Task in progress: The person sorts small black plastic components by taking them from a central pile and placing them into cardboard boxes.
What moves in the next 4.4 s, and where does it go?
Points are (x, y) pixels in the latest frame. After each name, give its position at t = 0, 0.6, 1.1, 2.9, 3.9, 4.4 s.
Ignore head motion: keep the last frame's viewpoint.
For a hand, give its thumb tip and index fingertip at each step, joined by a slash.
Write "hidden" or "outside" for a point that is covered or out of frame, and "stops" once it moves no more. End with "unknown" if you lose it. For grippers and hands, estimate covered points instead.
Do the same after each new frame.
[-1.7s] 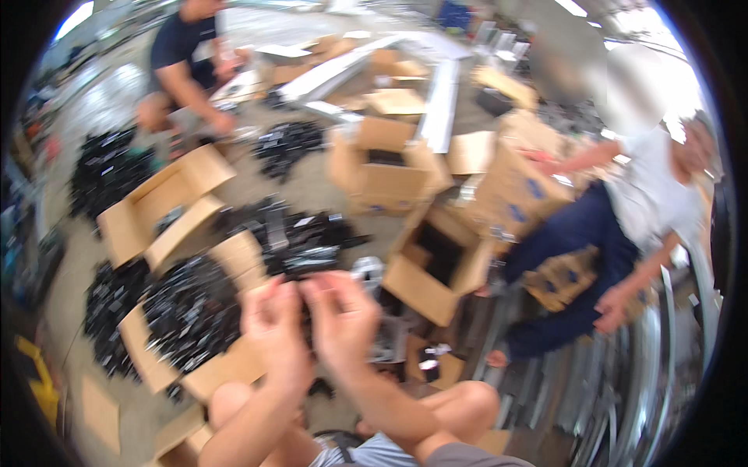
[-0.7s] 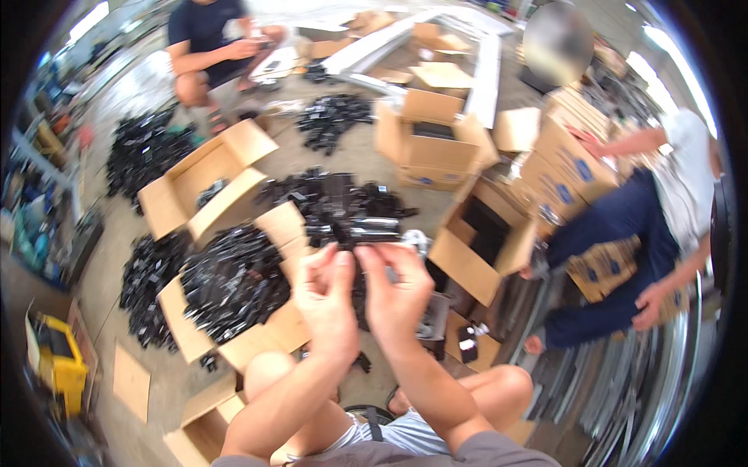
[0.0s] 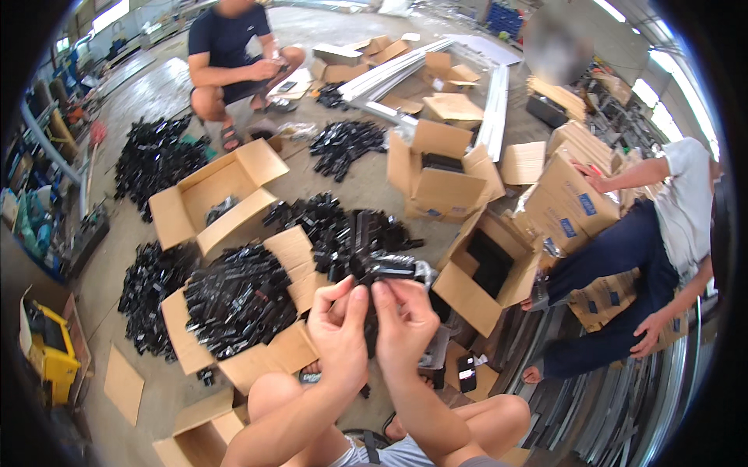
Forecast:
black metal pipe joint: (372, 269) (360, 270) (361, 270) (407, 266) (395, 278) (409, 299)
left hand: (356, 293)/(348, 286) (351, 292)/(346, 289) (354, 294)/(349, 290) (379, 292)/(373, 282) (381, 306)/(371, 296) (409, 330)/(402, 292)
right hand: (377, 287)/(382, 283) (369, 286)/(379, 286) (373, 294)/(383, 292) (393, 291)/(405, 289) (432, 297)/(429, 271) (452, 280)/(431, 291)

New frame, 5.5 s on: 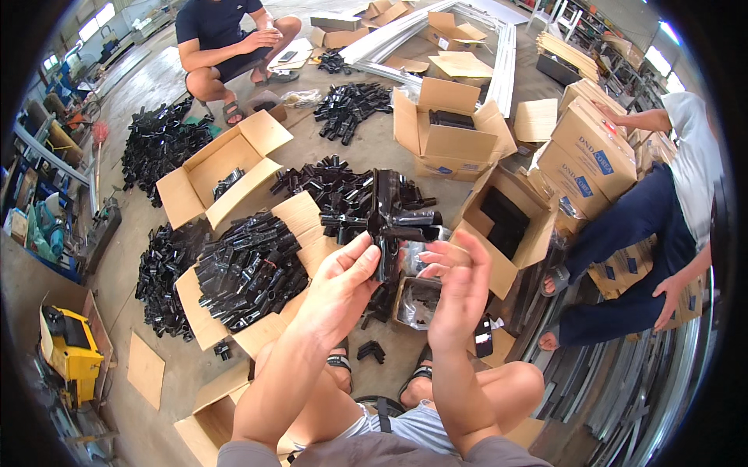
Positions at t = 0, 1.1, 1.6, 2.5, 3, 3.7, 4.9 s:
black metal pipe joint: hidden hidden hidden hidden hidden (388, 295) (445, 264)
left hand: (378, 250)/(392, 234) (416, 314)/(393, 282) (445, 316)/(420, 306) (368, 333)/(369, 329) (369, 357)/(370, 348) (398, 305)/(381, 293) (433, 264)/(439, 250)
right hand: (457, 261)/(453, 238) (408, 271)/(396, 278) (349, 253)/(356, 254) (434, 290)/(436, 300) (428, 287)/(429, 297) (413, 261)/(420, 262) (491, 241)/(468, 243)

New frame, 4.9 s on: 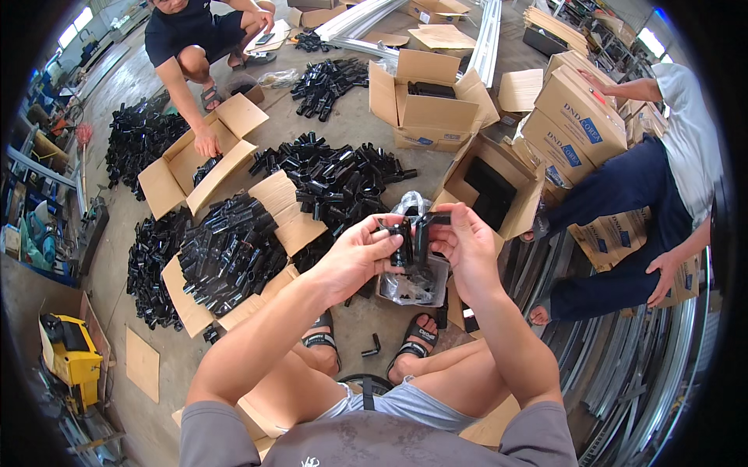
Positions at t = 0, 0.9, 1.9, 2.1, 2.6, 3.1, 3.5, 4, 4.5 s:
black metal pipe joint: (411, 233) (404, 224) (374, 216) (332, 186) (331, 219) (325, 211) (326, 203) (334, 189) (331, 193)
left hand: (399, 233)/(406, 219) (414, 254)/(413, 219) (386, 241)/(387, 221) (349, 211)/(347, 192) (333, 234)/(316, 201) (329, 226)/(314, 198) (325, 222)/(310, 197) (335, 226)/(316, 198) (333, 226)/(313, 199)
right hand: (460, 207)/(437, 211) (449, 211)/(443, 209) (459, 192)/(436, 195) (437, 224)/(438, 228) (421, 242)/(424, 235) (426, 240)/(428, 239) (407, 194)/(410, 188) (332, 201)/(332, 198) (334, 209)/(333, 205)

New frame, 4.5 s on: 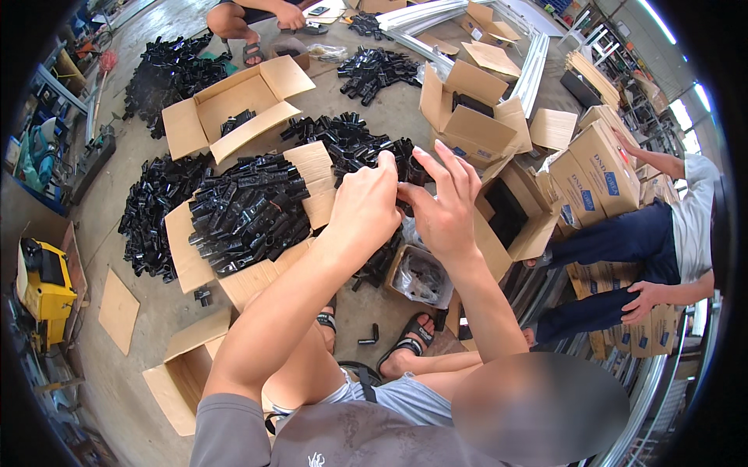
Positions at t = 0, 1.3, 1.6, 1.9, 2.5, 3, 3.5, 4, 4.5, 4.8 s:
black metal pipe joint: (404, 175) (412, 147) (422, 151) (422, 152) (416, 156) (424, 159) (431, 164) (434, 157) (438, 151) (443, 156)
left hand: (396, 208)/(386, 177) (400, 150)/(398, 149) (411, 155)/(404, 151) (414, 157)/(406, 152) (411, 161)/(407, 158) (417, 166)/(410, 160) (426, 170)/(417, 164) (431, 170)/(420, 158) (439, 181)/(418, 158) (443, 185)/(423, 159)
right hand: (410, 191)/(411, 187) (428, 270)/(434, 266) (417, 277)/(420, 269) (429, 278)/(441, 268) (446, 262)/(448, 258) (425, 281)/(424, 274) (432, 270)/(431, 267) (465, 201)/(464, 195) (455, 176)/(462, 164) (458, 178)/(467, 167)

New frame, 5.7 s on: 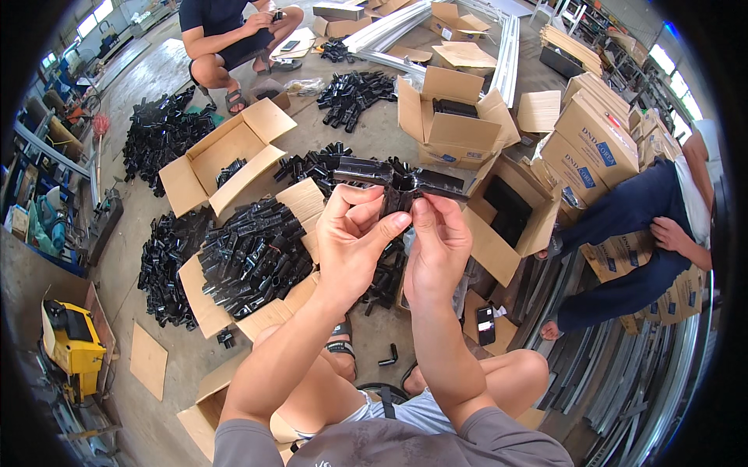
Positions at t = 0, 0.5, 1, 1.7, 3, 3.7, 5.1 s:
black metal pipe joint: (400, 187) (401, 188) (408, 190) (412, 196) (430, 210) (427, 210) (411, 226)
left hand: (404, 218)/(378, 197) (407, 220)/(380, 198) (409, 224)/(384, 201) (411, 231)/(388, 204) (432, 244)/(408, 221) (426, 244)/(406, 216) (405, 229)/(405, 190)
right hand: (417, 205)/(422, 191) (418, 204)/(424, 192) (421, 212)/(424, 198) (432, 211)/(435, 199) (448, 227)/(454, 211) (441, 229)/(450, 211) (470, 318)/(480, 316)

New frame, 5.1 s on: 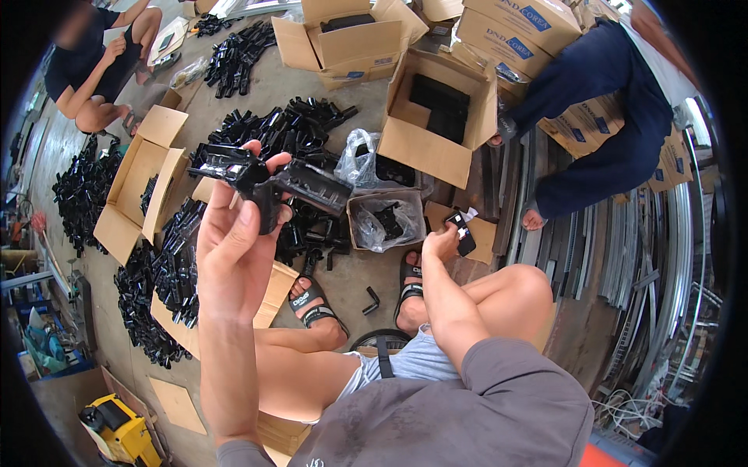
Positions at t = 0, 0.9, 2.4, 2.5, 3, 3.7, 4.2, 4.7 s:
black metal pipe joint: (267, 187) (257, 184) (235, 187) (243, 183) (263, 183) (276, 180) (257, 181) (249, 191)
left hand: (249, 200)/(248, 146) (280, 208)/(279, 161) (268, 208)/(253, 170) (267, 203)/(251, 166) (279, 205)/(260, 165) (288, 206)/(265, 163) (282, 203)/(258, 170) (279, 212)/(261, 170)
right hand: (439, 232)/(449, 226) (439, 223)/(451, 226) (393, 149)/(384, 152) (392, 178)/(392, 187) (387, 168)/(396, 157) (382, 160)/(392, 158) (390, 171)/(394, 161) (302, 169)/(318, 150)

